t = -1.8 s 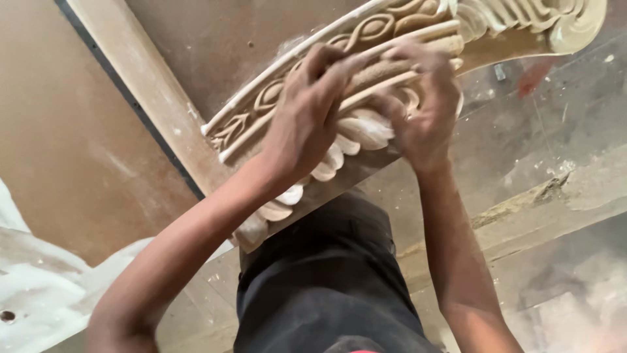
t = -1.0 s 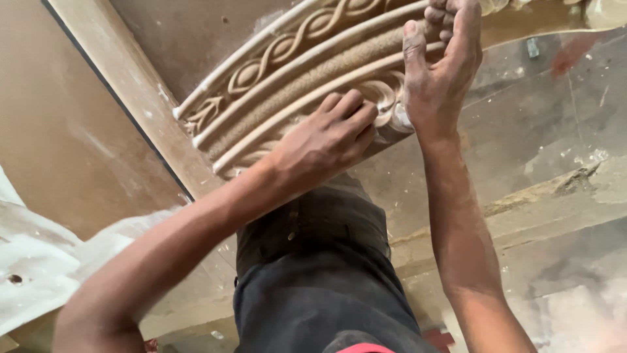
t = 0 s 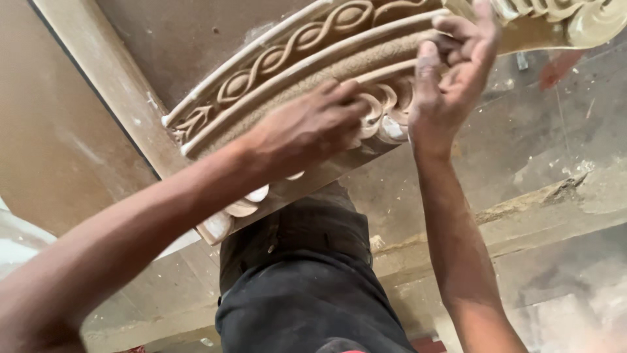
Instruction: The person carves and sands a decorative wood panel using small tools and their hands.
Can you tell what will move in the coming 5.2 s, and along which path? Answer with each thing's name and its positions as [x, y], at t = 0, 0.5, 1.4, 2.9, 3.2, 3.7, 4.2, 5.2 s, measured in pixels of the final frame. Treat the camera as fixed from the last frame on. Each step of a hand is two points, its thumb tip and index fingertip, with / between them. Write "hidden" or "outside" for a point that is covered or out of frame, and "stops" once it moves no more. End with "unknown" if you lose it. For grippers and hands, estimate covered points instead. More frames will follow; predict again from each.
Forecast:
left hand: [349, 150]/[350, 120] [327, 140]/[349, 130] [351, 149]/[358, 134] [354, 128]/[356, 120] [351, 121]/[347, 111] [351, 108]/[355, 100] [357, 120]/[360, 112] [371, 11]/outside
right hand: [431, 44]/[481, 11] [459, 47]/[484, 23] [451, 51]/[477, 31] [439, 62]/[460, 32] [434, 64]/[453, 30] [438, 62]/[458, 31] [439, 62]/[458, 33] [414, 96]/[410, 58]

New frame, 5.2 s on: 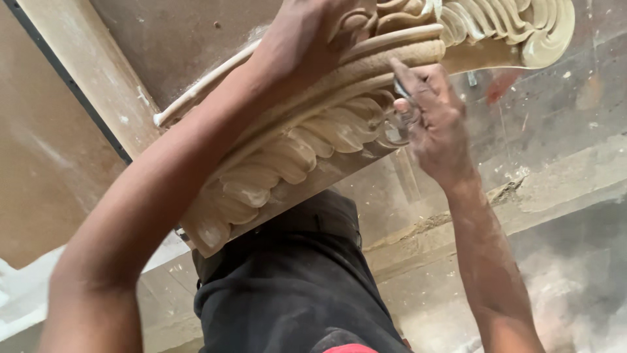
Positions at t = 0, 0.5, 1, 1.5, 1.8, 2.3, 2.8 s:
folded dark gray sandpaper piece: [404, 94] [374, 111] [391, 109] [418, 114] [399, 125] [392, 112] [395, 121]
left hand: [364, 22]/[372, 6] [349, 12]/[348, 11] [351, 24]/[350, 15] [352, 29]/[356, 18] [372, 64]/[350, 47] [370, 54]/[363, 32] [385, 62]/[379, 39]
right hand: [399, 102]/[396, 68] [370, 119]/[383, 115] [385, 105]/[385, 88] [400, 112]/[409, 87] [386, 137]/[371, 116] [394, 125]/[380, 120] [406, 137]/[384, 116]

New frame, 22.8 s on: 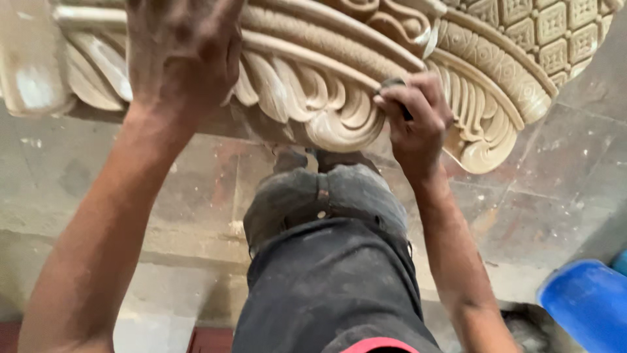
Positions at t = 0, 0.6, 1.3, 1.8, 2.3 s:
folded dark gray sandpaper piece: [397, 95] [490, 103] [451, 34] [381, 69] [323, 62]
left hand: [220, 26]/outside [210, 28]/outside [408, 153]/[411, 129] [364, 64]/[343, 24] [308, 39]/[309, 20]
right hand: [394, 101]/[403, 100] [468, 80]/[474, 84] [447, 73]/[472, 36] [400, 78]/[384, 79] [354, 47]/[346, 41]

